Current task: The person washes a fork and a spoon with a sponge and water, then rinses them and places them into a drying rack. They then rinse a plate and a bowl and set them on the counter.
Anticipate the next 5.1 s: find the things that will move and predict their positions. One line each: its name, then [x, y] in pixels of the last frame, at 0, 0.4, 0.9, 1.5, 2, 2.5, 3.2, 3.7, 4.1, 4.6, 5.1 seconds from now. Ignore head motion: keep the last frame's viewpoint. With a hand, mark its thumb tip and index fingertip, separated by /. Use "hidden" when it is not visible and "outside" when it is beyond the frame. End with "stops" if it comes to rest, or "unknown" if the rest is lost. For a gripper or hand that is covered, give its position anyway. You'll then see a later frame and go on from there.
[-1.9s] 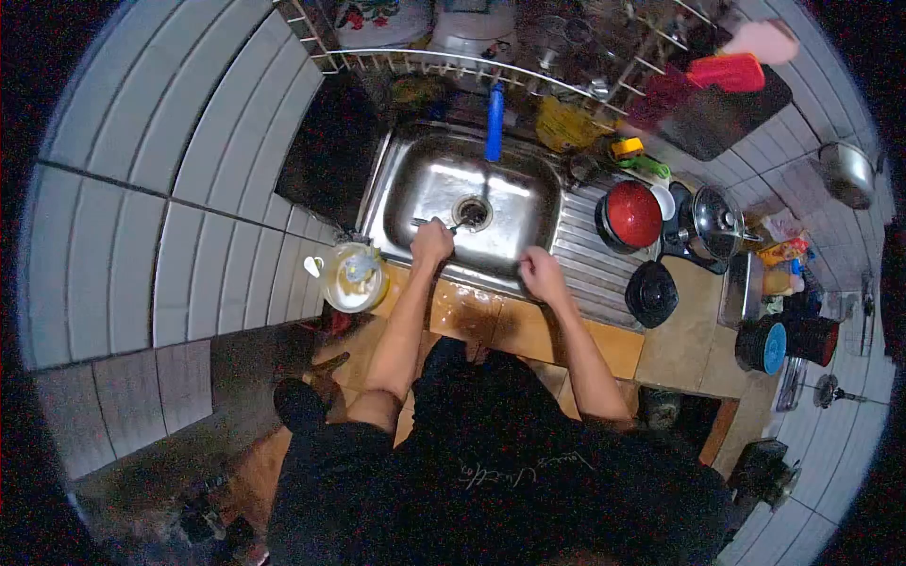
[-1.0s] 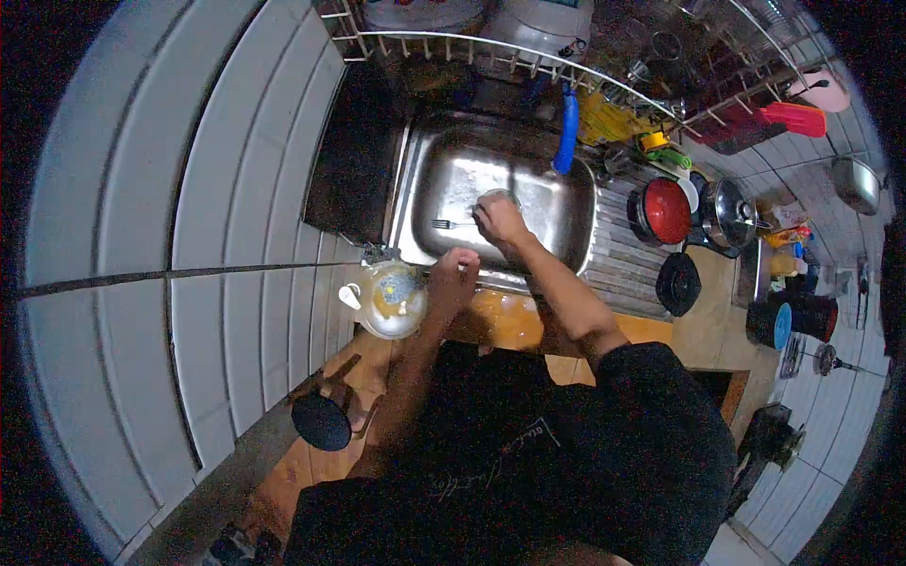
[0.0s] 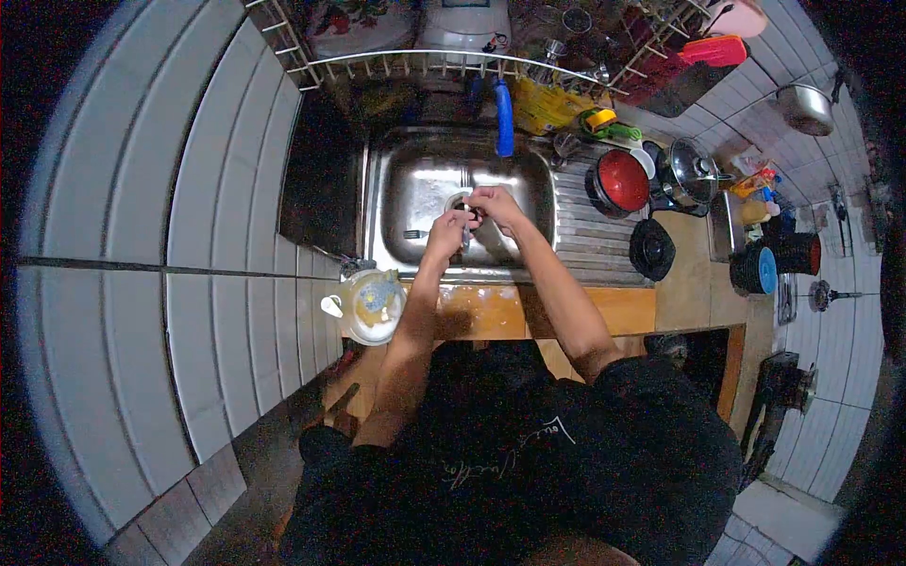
metal fork: [466, 207] [465, 208] [469, 204] [464, 235] [464, 240] [461, 240] [456, 244] [456, 240] [457, 240] [454, 240] [462, 238]
yellow sponge with scouring pad: [374, 297] [374, 297] [374, 297] [372, 297] [374, 297] [355, 299] hidden hidden hidden [375, 288] [362, 305]
left hand: [465, 214]/[473, 214] [464, 214]/[472, 214] [467, 209]/[473, 209] [462, 230]/[469, 229] [457, 234]/[464, 236] [458, 235]/[464, 237] [456, 239]/[463, 242] [455, 236]/[461, 236] [456, 234]/[462, 236] [454, 234]/[461, 234] [463, 235]/[468, 236]
right hand: [467, 200]/[467, 204] [477, 198]/[475, 204] [519, 160]/[511, 166] [381, 304]/[371, 299] [376, 303]/[374, 297] [338, 322]/[324, 305] [357, 314]/[320, 308] [353, 316]/[322, 308] [352, 317]/[324, 306] [366, 317]/[326, 303] [354, 313]/[319, 308]

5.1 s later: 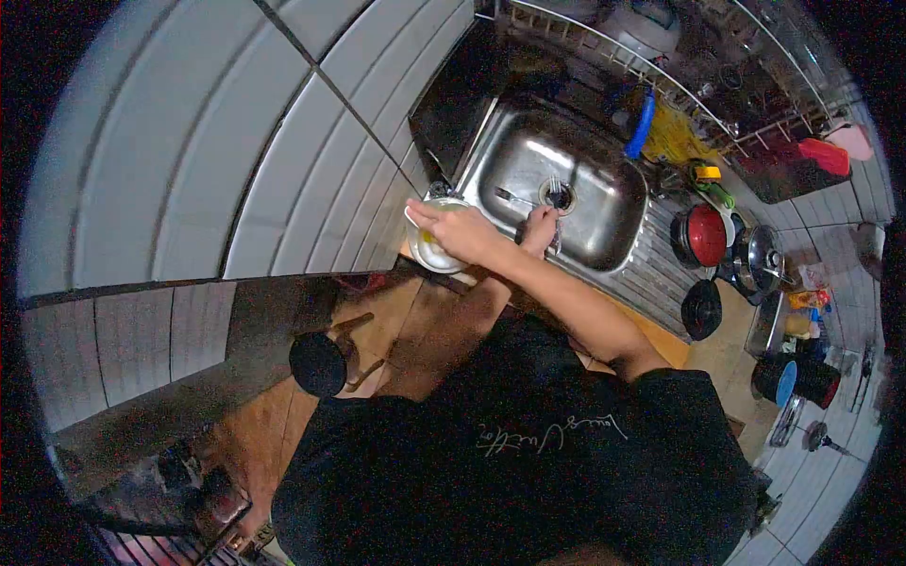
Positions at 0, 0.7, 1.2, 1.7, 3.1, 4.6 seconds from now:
metal fork: [555, 214] [555, 216] [556, 220] [556, 217] [578, 239] [525, 178]
yellow sponge with scouring pad: [430, 233] [427, 236] [433, 233] [463, 230] stops
round plastic dish soap tub: [442, 236] [442, 236] [442, 236] [442, 236] [442, 236] [469, 233]
left hand: [556, 211]/[560, 215] [556, 213]/[559, 220] [553, 214]/[558, 217] [557, 224]/[559, 227] [581, 236]/[584, 239] [500, 252]/[500, 266]
right hand: [438, 226]/[408, 206] [438, 228]/[415, 209] [450, 225]/[431, 207] [478, 214]/[484, 210] [606, 227]/[608, 233] [490, 217]/[491, 209]

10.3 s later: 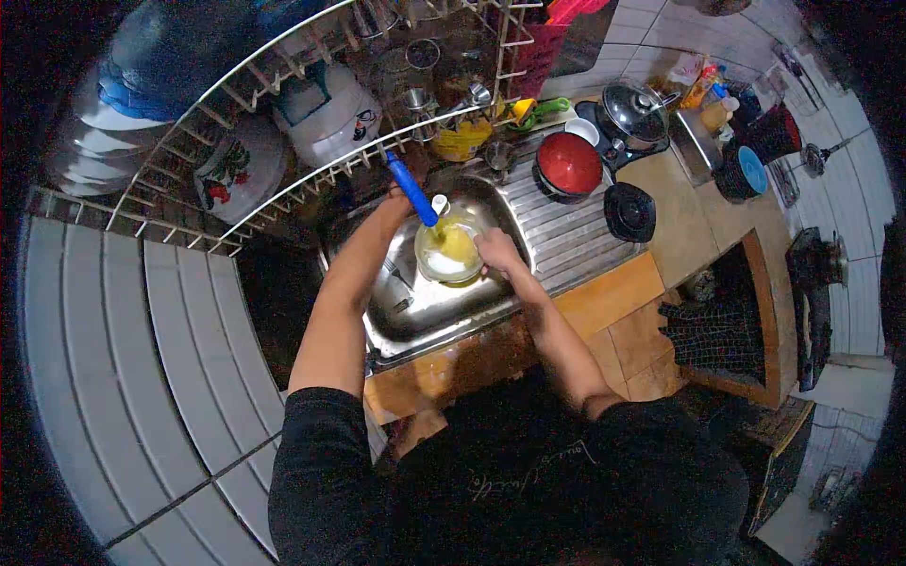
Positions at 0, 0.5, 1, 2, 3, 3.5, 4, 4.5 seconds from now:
yellow sponge with scouring pad: [454, 243] [454, 243] [454, 243] [454, 243] [374, 423] stops
round plastic dish soap tub: [450, 249] [460, 254] [469, 272] [398, 398] [389, 399] stops
right hand: [478, 236]/[479, 248] [488, 246]/[487, 252] [493, 263]/[495, 270] [394, 376]/[397, 368] [399, 416]/[381, 418] [387, 413]/[387, 408] [393, 413]/[392, 406] [396, 412]/[378, 416]

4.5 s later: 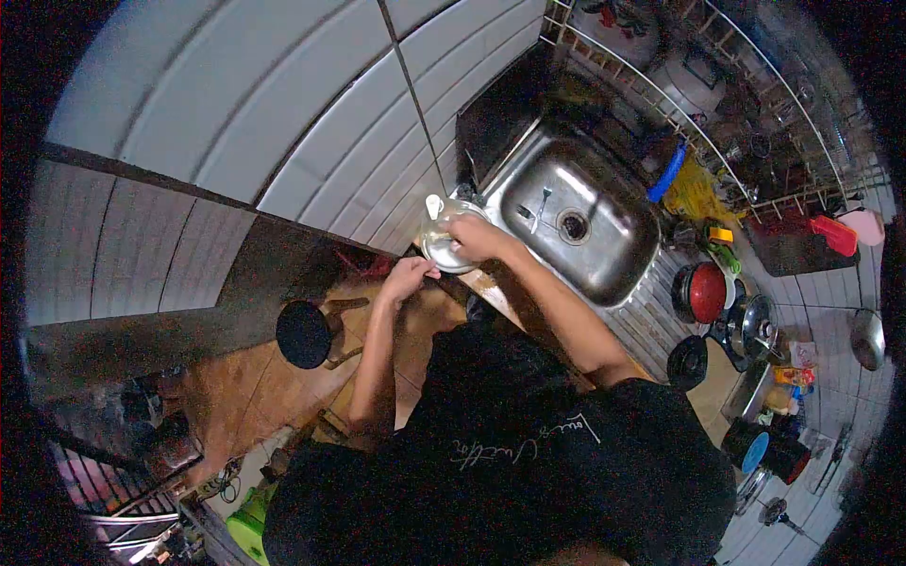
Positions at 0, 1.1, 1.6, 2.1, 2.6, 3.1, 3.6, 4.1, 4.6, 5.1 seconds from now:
metal fork: [542, 207] [542, 207] [542, 207] [542, 207] [542, 207] [542, 207] [549, 205] [555, 204] [582, 238] [588, 248]
yellow sponge with scouring pad: [444, 225] [445, 227] [440, 230] [485, 227] [526, 226] [563, 225] [614, 269] [620, 268] [606, 230] [604, 235]
left hand: [432, 261]/[435, 272] [433, 262]/[435, 272] [425, 254]/[415, 253] [426, 254]/[417, 253] [428, 257]/[415, 261] [524, 268]/[517, 271] [553, 210]/[548, 205] [568, 203]/[564, 208] [596, 244]/[599, 254] [604, 256]/[604, 268]
right hand: [458, 247]/[442, 232] [456, 244]/[446, 232] [446, 245]/[442, 233] [453, 243]/[456, 239] [452, 245]/[455, 236] [572, 209]/[561, 203] [633, 267]/[624, 260] [635, 267]/[623, 261] [627, 234]/[611, 221] [610, 237]/[608, 228]

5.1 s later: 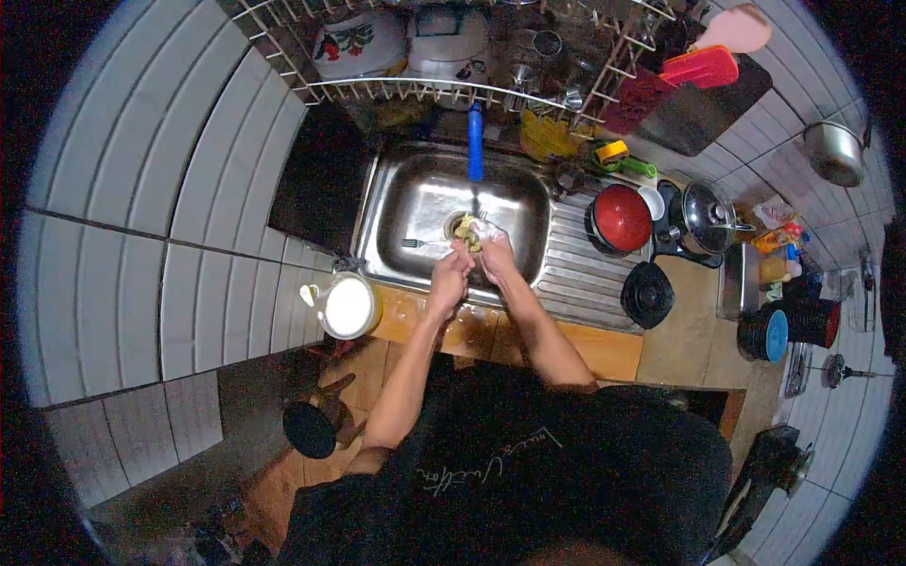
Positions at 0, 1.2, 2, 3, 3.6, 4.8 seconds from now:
yellow sponge with scouring pad: [470, 232] [483, 230] [497, 215] [499, 230] [465, 230] [469, 248]
left hand: [466, 257]/[471, 268] [474, 264]/[480, 274] [472, 262]/[478, 269] [451, 253]/[460, 256] [474, 257]/[478, 256] [441, 219]/[440, 220]
right hand: [470, 232]/[465, 224] [480, 231]/[475, 231] [495, 218]/[494, 215] [505, 225]/[494, 226] [470, 230]/[463, 237] [474, 241]/[466, 243]

